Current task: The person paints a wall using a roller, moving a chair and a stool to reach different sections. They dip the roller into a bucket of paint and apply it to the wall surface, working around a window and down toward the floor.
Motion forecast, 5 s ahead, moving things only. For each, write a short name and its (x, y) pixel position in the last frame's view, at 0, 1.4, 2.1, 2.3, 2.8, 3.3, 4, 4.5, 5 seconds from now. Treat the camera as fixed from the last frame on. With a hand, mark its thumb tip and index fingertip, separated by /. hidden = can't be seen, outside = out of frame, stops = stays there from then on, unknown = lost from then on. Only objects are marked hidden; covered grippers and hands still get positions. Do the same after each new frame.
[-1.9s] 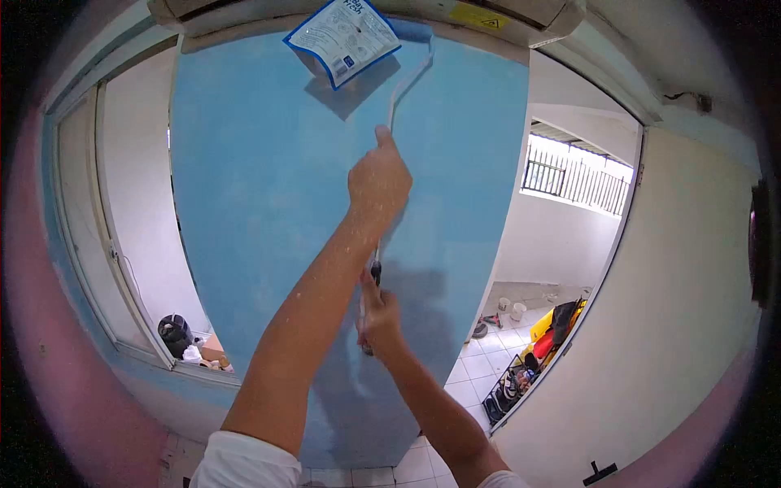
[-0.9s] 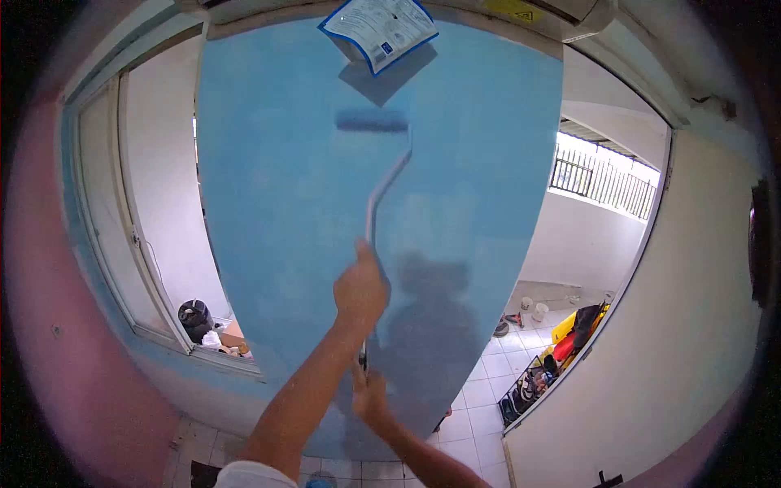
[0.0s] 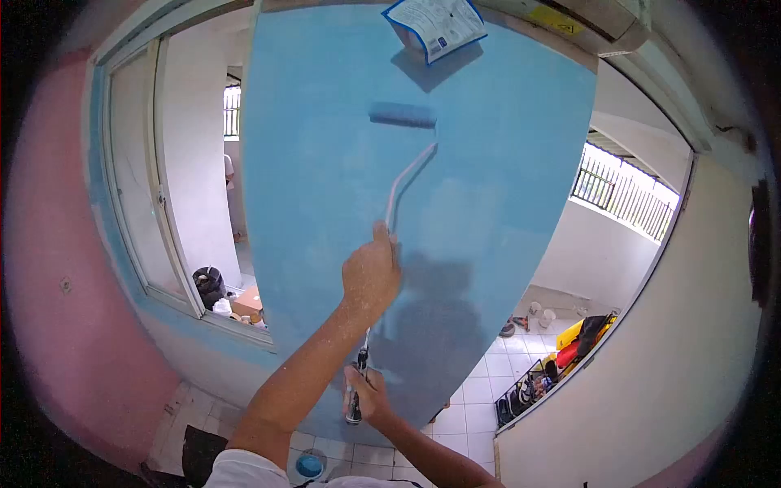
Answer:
long-handled paint roller: (392, 195) (377, 134) (370, 70) (367, 91) (359, 92) (336, 67) (326, 176) (287, 68) (290, 65)
left hand: (392, 242)/(376, 227) (376, 172)/(366, 165) (374, 102)/(367, 105) (370, 123)/(363, 127) (365, 124)/(358, 128) (340, 98)/(332, 103) (317, 209)/(311, 205) (286, 95)/(280, 100) (291, 96)/(283, 99)
right hand: (352, 365)/(350, 386) (340, 298)/(334, 327) (333, 221)/(324, 253) (330, 246)/(322, 278) (320, 251)/(315, 282) (298, 218)/(287, 245) (284, 319)/(285, 343) (257, 217)/(245, 238) (260, 207)/(254, 230)

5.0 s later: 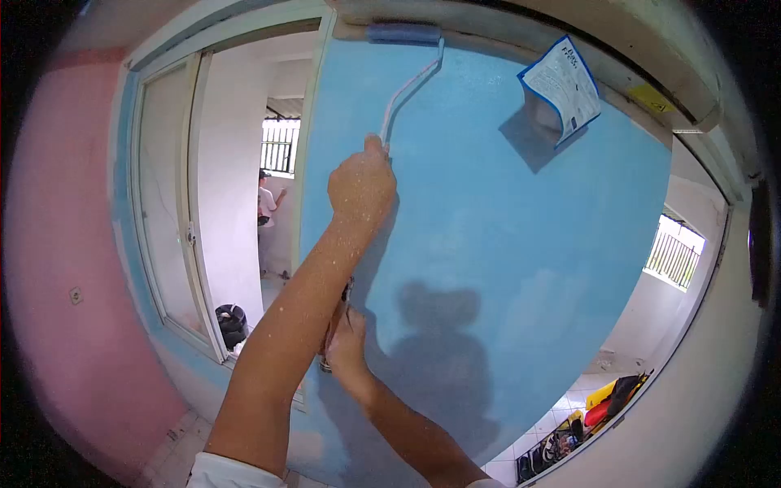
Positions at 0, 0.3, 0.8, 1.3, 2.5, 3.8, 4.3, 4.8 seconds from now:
long-handled paint roller: (387, 115) (367, 234) (334, 177) (354, 410) (451, 354) (570, 388) (494, 460) (376, 484)
left hand: (384, 157)/(371, 158) (362, 279)/(347, 269) (330, 217)/(320, 215) (365, 440)/(361, 438) (465, 375)/(456, 372) (582, 402)/(572, 400) (508, 472)/(498, 472) outside
right hand: (335, 298)/(324, 323) (324, 393)/(319, 412) (297, 343)/(290, 360) outside (445, 480)/outside outside outside outside

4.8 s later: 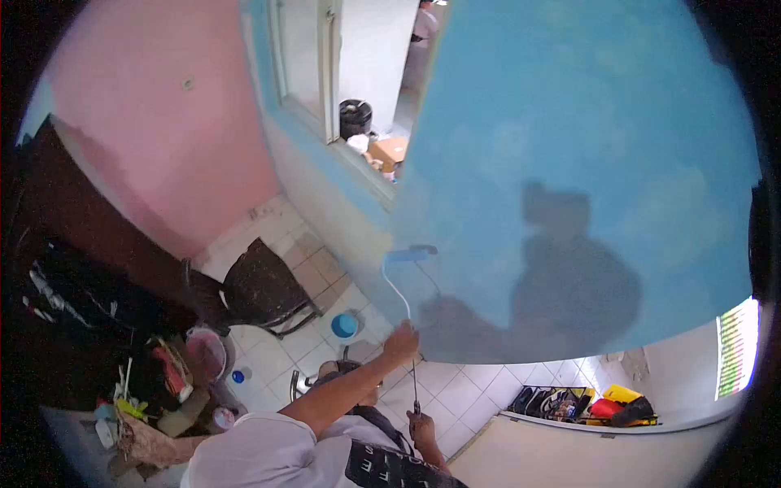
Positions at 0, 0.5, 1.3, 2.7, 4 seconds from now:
long-handled paint roller: (409, 311) (364, 311) (325, 261) (255, 232) (269, 221)
dark wooden chair: (259, 288) (259, 288) (246, 282) (247, 267) (238, 251)
left hand: (416, 331)/(407, 331) (306, 335)/(305, 335) (211, 313)/(195, 318) (206, 281)/(190, 283) (185, 240)/(180, 248)
right hand: (409, 413)/(412, 425) (383, 377)/(389, 390) (364, 320)/(372, 327) (274, 254)/(279, 258) (275, 257)/(282, 259)

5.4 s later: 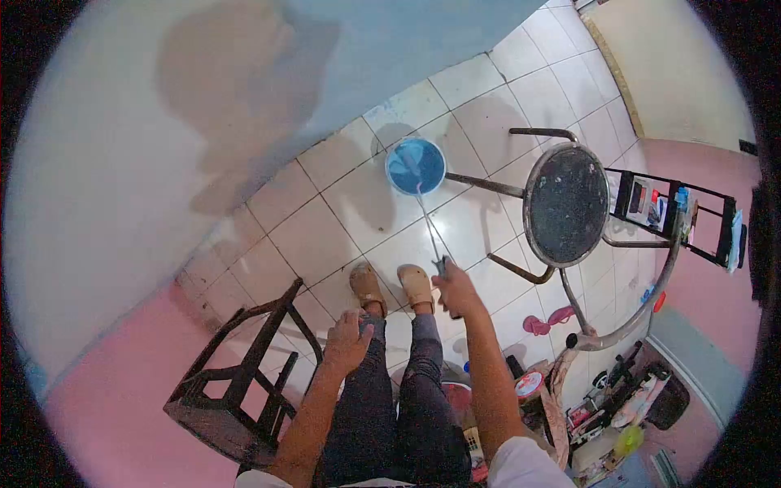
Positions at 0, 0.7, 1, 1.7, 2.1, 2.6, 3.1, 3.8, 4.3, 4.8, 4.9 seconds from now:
long-handled paint roller: (425, 211) (421, 213) (425, 216) (402, 145) outside (312, 107) (300, 98) (336, 153) (337, 135) (271, 81) (231, 74)
left hand: (370, 329)/(361, 315) (378, 329)/(368, 317) (383, 332)/(373, 320) (365, 283)/(372, 265) (462, 56)/(339, 43) (351, 140)/(342, 139) (343, 137)/(329, 132) (356, 166)/(346, 161) (358, 151)/(348, 140) (312, 92)/(303, 77) (278, 101)/(271, 85)
right hand: (434, 277)/(441, 264) (432, 260)/(437, 251) (460, 266)/(458, 273) (464, 342)/(475, 319) (491, 313)/(503, 281) (431, 310)/(432, 290) (429, 312)/(428, 292) (403, 254)/(405, 265) (402, 243)/(403, 246) (399, 231)/(395, 215) (386, 233)/(384, 214)

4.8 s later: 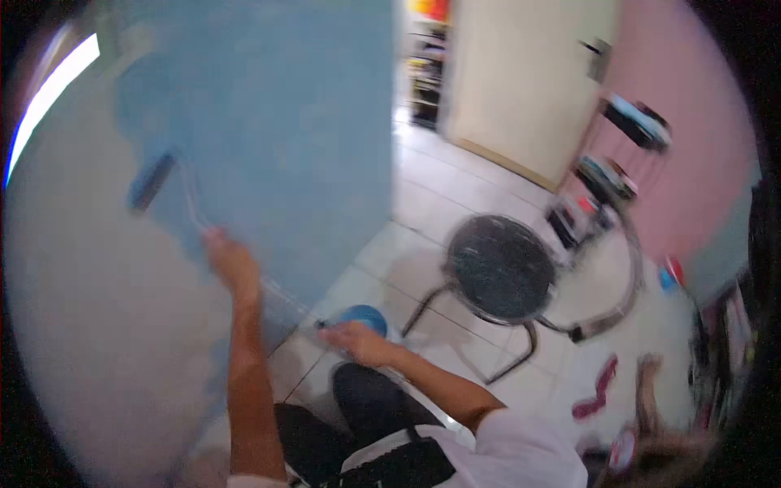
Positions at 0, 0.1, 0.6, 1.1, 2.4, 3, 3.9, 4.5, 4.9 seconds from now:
long-handled paint roller: (198, 223) (173, 200) (230, 290) (238, 309) (231, 294) (291, 315) (265, 303) (267, 286) (226, 205)
left hand: (227, 239)/(222, 232) (198, 222)/(196, 218) (255, 312)/(251, 314) (256, 326)/(250, 328) (250, 313)/(247, 315) (315, 328)/(314, 330) (288, 321)/(278, 318) (290, 303)/(279, 298) (260, 241)/(251, 238)
right hand: (329, 348)/(324, 339) (310, 343)/(304, 329) (329, 383)/(346, 393) (334, 398)/(325, 391) (322, 390)/(339, 397) (363, 386)/(384, 398) (353, 381)/(366, 396) (352, 370)/(368, 386) (333, 323)/(351, 349)

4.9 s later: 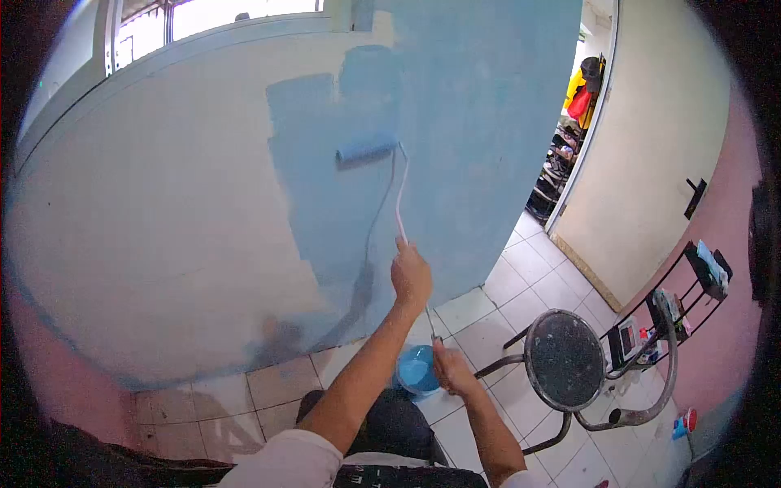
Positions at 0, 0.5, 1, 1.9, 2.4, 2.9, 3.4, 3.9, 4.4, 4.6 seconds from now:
long-handled paint roller: (398, 212) (401, 249) (373, 202) (399, 113) (406, 97) (401, 155) (378, 156) (346, 119) (349, 120) (348, 149)
left hand: (413, 255)/(405, 249) (419, 280)/(411, 274) (392, 237)/(383, 233) (406, 159)/(398, 156) (416, 136)/(406, 133) (415, 187)/(406, 190) (390, 188)/(388, 192) (354, 155)/(352, 166) (356, 162)/(355, 169) (358, 180)/(355, 187)
right hand: (437, 347)/(437, 374) (447, 366)/(450, 383) (412, 347)/(414, 363) (415, 269)/(418, 302) (425, 253)/(427, 285) (428, 318)/(422, 341) (413, 322)/(414, 350) (363, 309)/(367, 333) (367, 300)/(371, 327) (366, 314)/(372, 335)

